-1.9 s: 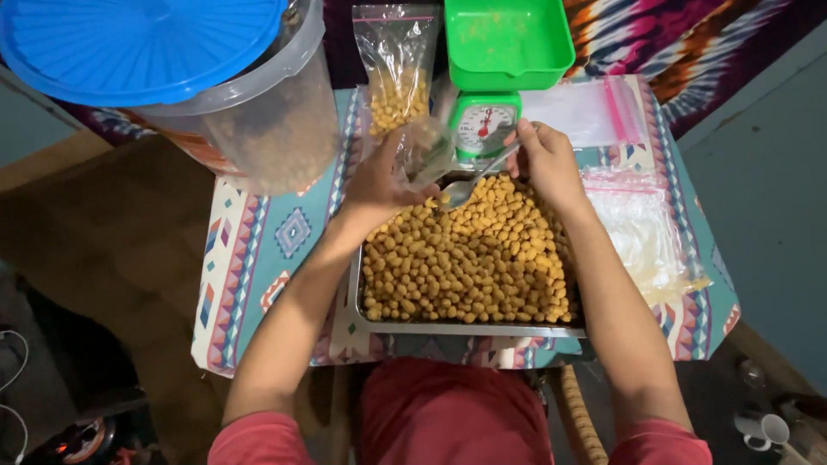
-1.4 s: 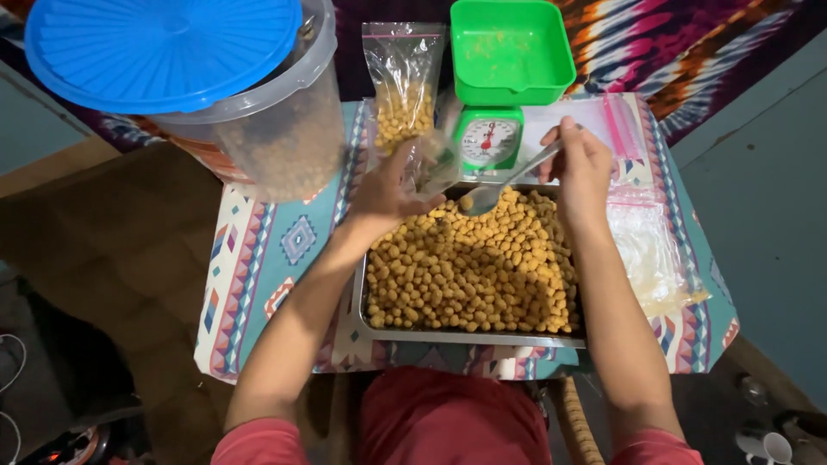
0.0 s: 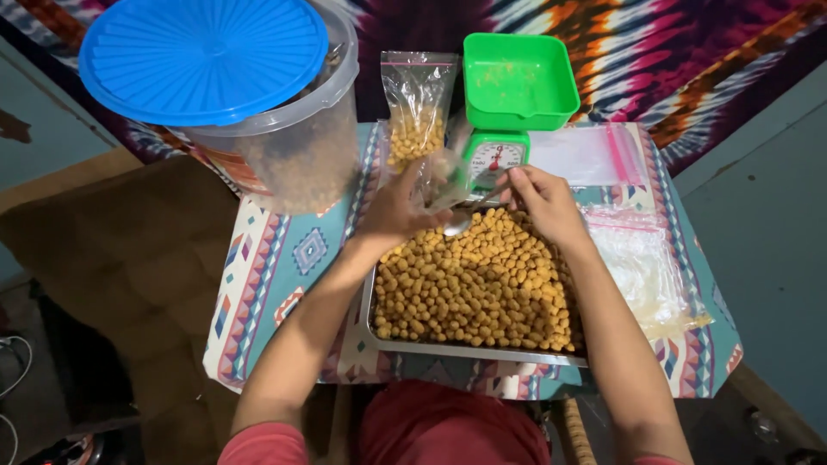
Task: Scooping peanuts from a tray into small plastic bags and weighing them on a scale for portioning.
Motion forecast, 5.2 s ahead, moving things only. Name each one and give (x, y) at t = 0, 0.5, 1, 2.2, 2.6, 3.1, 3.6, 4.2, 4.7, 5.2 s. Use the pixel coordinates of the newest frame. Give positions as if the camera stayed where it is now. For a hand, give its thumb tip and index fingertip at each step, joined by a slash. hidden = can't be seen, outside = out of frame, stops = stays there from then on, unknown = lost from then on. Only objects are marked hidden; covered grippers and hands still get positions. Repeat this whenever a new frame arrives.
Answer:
metal spoon: (481, 204) (486, 206) (505, 201) (512, 156) (549, 164) (483, 199) (446, 217) (465, 240) (453, 237) (439, 236)
small clear plastic bag: (441, 180) (439, 179) (438, 174) (448, 182) (445, 181) (423, 160) (420, 154) (433, 166) (428, 171) (425, 169)
left hand: (464, 224)/(444, 158) (460, 225)/(438, 159) (461, 221)/(440, 156) (469, 227)/(445, 161) (459, 213)/(445, 161) (434, 184)/(416, 137) (444, 184)/(415, 130) (453, 199)/(440, 144) (446, 204)/(439, 151) (447, 197)/(438, 147)
right hand: (510, 171)/(497, 186) (518, 165)/(504, 185) (541, 151)/(522, 171) (595, 170)/(567, 166) (613, 141)/(585, 148) (503, 192)/(494, 192) (464, 232)/(458, 228) (493, 264)/(474, 253) (478, 260)/(468, 253) (472, 258)/(451, 253)

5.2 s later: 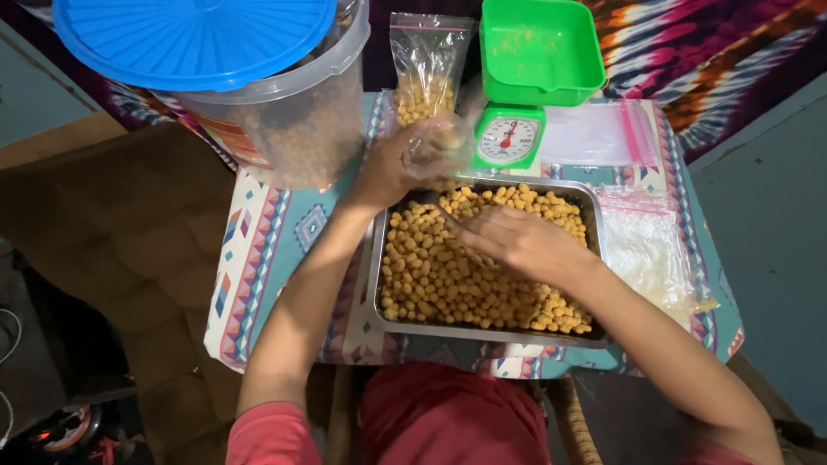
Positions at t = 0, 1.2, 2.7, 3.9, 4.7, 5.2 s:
metal spoon: (448, 217) (526, 209) (552, 179) (544, 177) (529, 185) (521, 198)
small clear plastic bag: (437, 146) (458, 185) stops
left hand: (459, 177)/(451, 122) (475, 206)/(465, 168) (462, 193)/(468, 169) (453, 195)/(459, 179) (453, 207)/(454, 184) (452, 207)/(453, 183)
right hand: (483, 241)/(461, 235) (554, 230)/(544, 221) (613, 139)/(587, 152) (596, 136)/(570, 156) (572, 147)/(548, 165) (559, 155)/(539, 176)

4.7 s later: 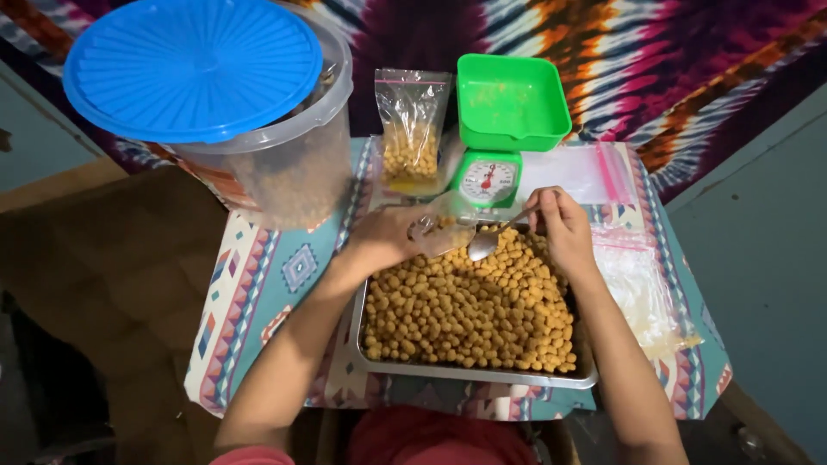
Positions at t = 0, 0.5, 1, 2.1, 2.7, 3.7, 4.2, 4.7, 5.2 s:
metal spoon: (508, 223) (501, 236) (499, 238) (518, 227) (532, 185) (494, 237) (505, 234) (514, 220) (507, 189)
left hand: (434, 245)/(436, 223) (434, 246)/(435, 222) (438, 244)/(438, 218) (440, 237)/(428, 238) (430, 244)/(441, 223) stops
right hand: (546, 187)/(526, 204) (534, 195)/(518, 215) (527, 197)/(512, 213) (560, 184)/(543, 199) (615, 186)/(579, 185) (524, 189)/(507, 209) (547, 187)/(526, 202) (581, 190)/(552, 196) (572, 200)/(550, 195)

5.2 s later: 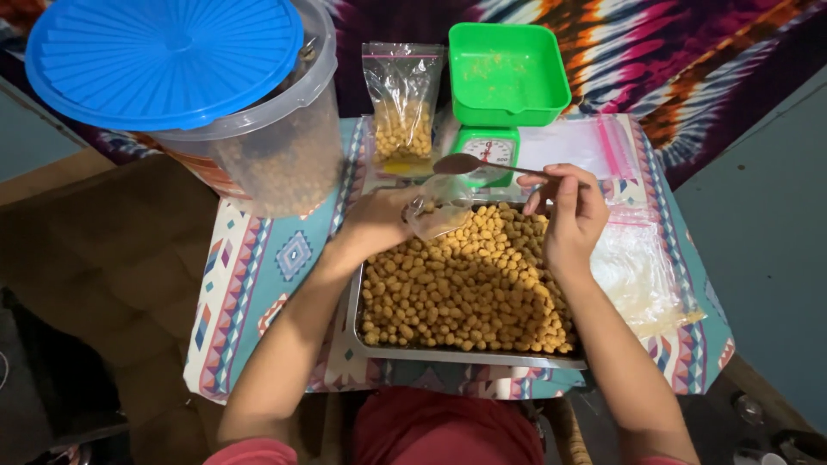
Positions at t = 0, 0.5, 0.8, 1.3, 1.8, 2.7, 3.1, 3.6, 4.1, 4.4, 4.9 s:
metal spoon: (504, 167) (516, 196) (490, 204) (487, 216) (488, 216) (480, 205) (486, 214) (495, 213) (503, 165) (552, 180) (502, 201)
small clear plastic bag: (438, 207) (437, 201) (435, 196) (435, 199) (432, 196) (432, 191) (433, 195) stops
left hand: (432, 222)/(432, 204) (435, 216)/(427, 209) (437, 218)/(422, 209) (436, 226)/(422, 218) (439, 221)/(421, 214) (435, 217)/(420, 212) (430, 220)/(417, 212) (432, 223)/(422, 219) (440, 220)/(426, 199) (439, 224)/(421, 219) (440, 222)/(422, 222)
right hand: (573, 177)/(550, 171) (575, 153)/(547, 166) (522, 166)/(506, 181) (511, 177)/(497, 198) (516, 171)/(499, 190) (511, 174)/(495, 191) (518, 172)/(501, 188) (537, 168)/(519, 182) (584, 183)/(557, 175) (629, 163)/(596, 166) (539, 164)/(519, 178)

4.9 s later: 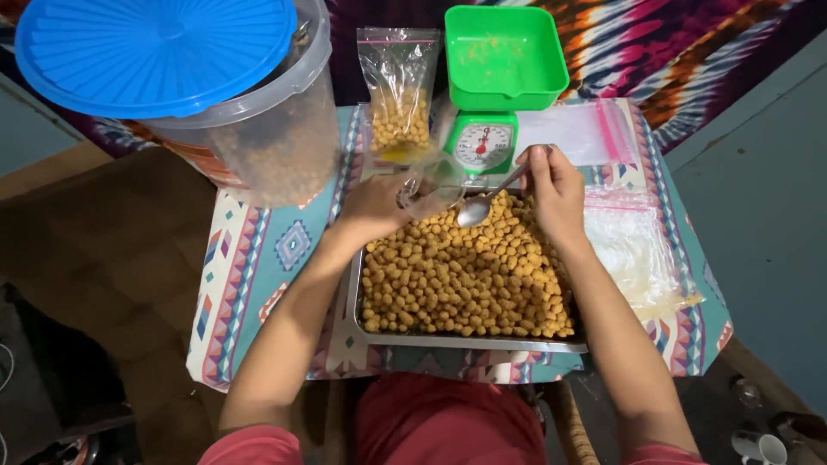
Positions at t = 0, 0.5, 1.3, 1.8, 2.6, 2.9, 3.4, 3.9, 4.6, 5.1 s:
metal spoon: (501, 186) (494, 190) (478, 186) (497, 194) (501, 165) (530, 148) (497, 179) (488, 191) (492, 204) (494, 148)
left hand: (440, 206)/(422, 208) (439, 205)/(420, 204) (423, 194)/(412, 195) (429, 205)/(418, 200) (438, 205)/(423, 207) (437, 200)/(411, 213) (424, 189)/(411, 203) (436, 192)/(412, 211) (437, 194)/(409, 213) (424, 191)/(402, 219)
right hand: (538, 147)/(519, 162) (533, 151)/(513, 168) (512, 160)/(496, 173) (536, 148)/(518, 163) (568, 162)/(547, 157) (615, 150)/(593, 143) (534, 147)/(514, 160) (521, 159)/(505, 172) (529, 153)/(512, 169) (556, 154)/(533, 147)

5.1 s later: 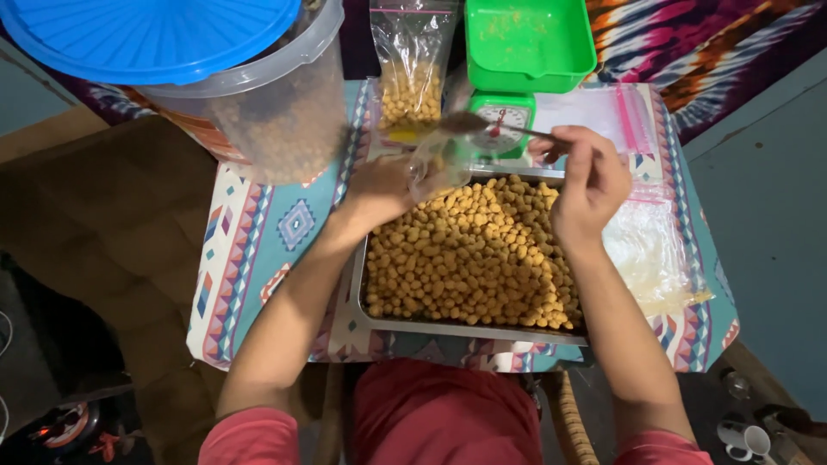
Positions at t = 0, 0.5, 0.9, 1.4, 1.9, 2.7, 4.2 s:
metal spoon: (514, 129) (544, 141) (501, 171) (501, 158) (501, 167) (508, 191) (525, 130)
left hand: (437, 172)/(411, 201) (448, 177)/(427, 190) (431, 182)/(421, 180) (437, 170)/(428, 179) (437, 169)/(424, 186) (441, 173)/(421, 186) (423, 189)/(434, 175)
right hand: (581, 139)/(556, 131) (609, 116)/(583, 119) (536, 136)/(517, 147) (532, 144)/(516, 149) (539, 136)/(521, 150) (538, 141)/(521, 161) (589, 102)/(560, 107)

